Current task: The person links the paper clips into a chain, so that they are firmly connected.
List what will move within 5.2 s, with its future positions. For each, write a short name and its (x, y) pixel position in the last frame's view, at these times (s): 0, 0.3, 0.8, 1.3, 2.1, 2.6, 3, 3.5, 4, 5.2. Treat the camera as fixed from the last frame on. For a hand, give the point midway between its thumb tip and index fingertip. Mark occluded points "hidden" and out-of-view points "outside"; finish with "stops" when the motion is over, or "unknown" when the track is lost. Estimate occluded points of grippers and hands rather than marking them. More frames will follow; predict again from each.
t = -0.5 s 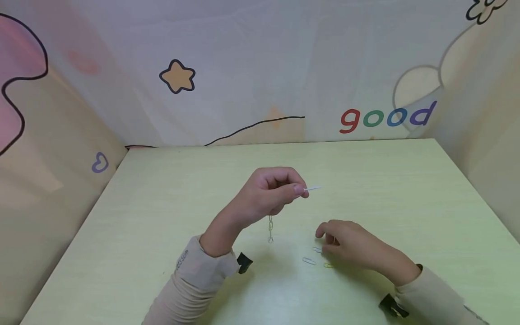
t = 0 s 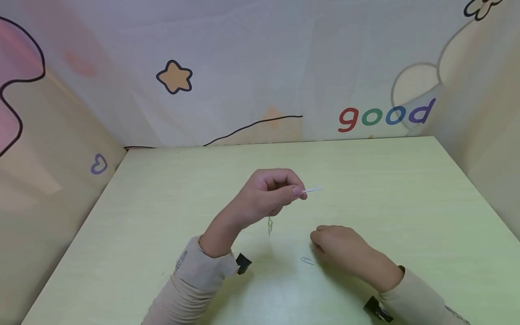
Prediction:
paper clip chain: (270, 222) (271, 221) (268, 223) (273, 225) (275, 223) (275, 223) (277, 222) (298, 226) (276, 227) (276, 226)
white paper clip: (312, 241) (310, 236) (314, 185) (323, 185) (317, 192) (321, 192) (332, 187) (328, 201) (317, 191) (314, 193)
left hand: (300, 194) (299, 193) (301, 191) (302, 196) (304, 194) (301, 191) (307, 197) (315, 206) (307, 198) (308, 196)
right hand: (320, 242) (313, 232) (322, 188) (324, 182) (315, 187) (319, 188) (335, 178) (331, 191) (331, 194) (328, 249)

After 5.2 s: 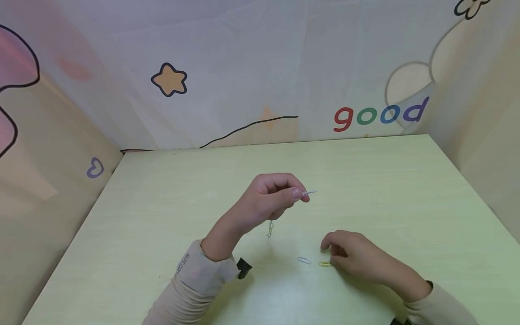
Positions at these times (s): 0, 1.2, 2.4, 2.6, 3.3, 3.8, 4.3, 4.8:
paper clip chain: (271, 226) (274, 226) (280, 230) (281, 230) (277, 229) (275, 229) stops
yellow paper clip: (325, 265) hidden hidden hidden hidden (326, 210) (321, 185) (318, 188)
right hand: (325, 248) (326, 244) (328, 243) (330, 245) (330, 245) (324, 209) (322, 183) (319, 187)

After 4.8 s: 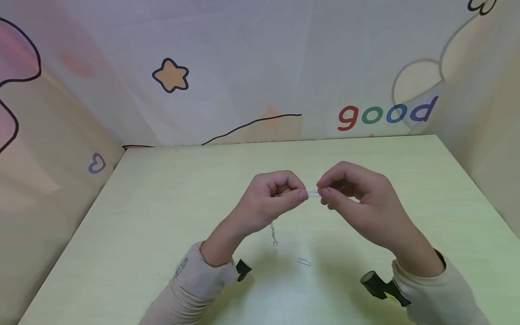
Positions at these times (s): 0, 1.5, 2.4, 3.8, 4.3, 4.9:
paper clip chain: (273, 228) (270, 225) (288, 232) (260, 220) (253, 215) (254, 216)
white paper clip: (314, 193) (309, 188) (306, 213) hidden hidden hidden
yellow paper clip: (319, 190) (318, 191) (321, 208) (286, 176) (281, 173) (285, 175)
left hand: (304, 196) (300, 188) (313, 206) (279, 181) stops
right hand: (321, 189) (319, 192) (328, 201) (298, 236) (304, 237) (300, 247)

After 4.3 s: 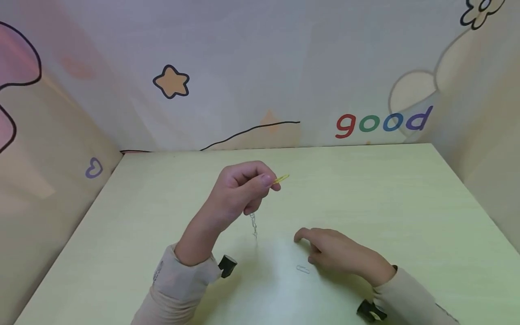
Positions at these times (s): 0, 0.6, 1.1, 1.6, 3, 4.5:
paper clip chain: (253, 220) (254, 222) (256, 230) (263, 228) (271, 240) (296, 203)
yellow paper clip: (281, 179) (285, 181) (288, 184) (293, 187) (313, 213) (331, 189)
white paper clip: (302, 269) (302, 269) (300, 261) (299, 258) (316, 218) (347, 184)
left hand: (275, 184) (277, 185) (280, 188) (283, 191) (304, 213) (298, 209)
right hand: (303, 243) (299, 254) (300, 256) (303, 253) (323, 217) (349, 182)

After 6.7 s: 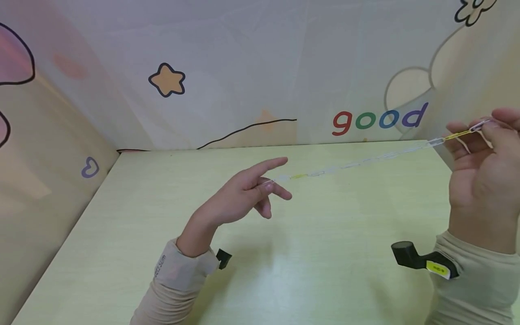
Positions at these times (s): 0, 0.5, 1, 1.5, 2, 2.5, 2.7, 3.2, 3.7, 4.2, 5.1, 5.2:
paper clip chain: (375, 159) (345, 162) (317, 182) (294, 206) (298, 218) (296, 219) (296, 208) (297, 212) (296, 215) (296, 216) (296, 211) (295, 205)
white paper clip: (435, 143) (424, 163) (365, 169) (330, 192) hidden hidden hidden hidden hidden hidden hidden hidden
yellow paper clip: (457, 135) (433, 153) (375, 156) hidden hidden hidden hidden hidden hidden hidden hidden hidden
white paper clip: (479, 125) (427, 132) (377, 138) (322, 157) (305, 176) (296, 173) (295, 174) (296, 175) (297, 180) (302, 182) (301, 190) (300, 190)
left hand: (282, 174) (259, 156) (247, 147) (264, 154) (277, 161) (284, 165) (286, 166) (287, 169) (288, 169) (286, 169) (287, 183) (283, 178)
right hand: (474, 118) (423, 120) (372, 133) (320, 155) (304, 164) (301, 162) (300, 162) (300, 164) (294, 169) (303, 164) (301, 179) (298, 184)

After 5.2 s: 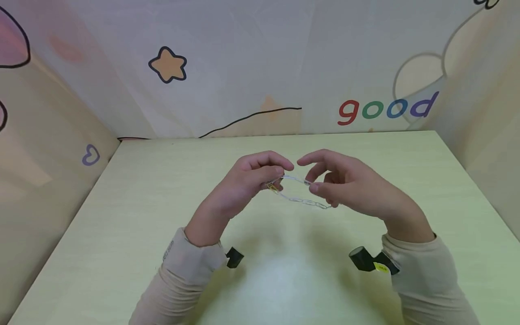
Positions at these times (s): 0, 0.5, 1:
paper clip chain: (301, 198) (292, 191) (282, 191)
left hand: (288, 170) (280, 171) (268, 180)
right hand: (304, 176) (312, 171) (298, 185)

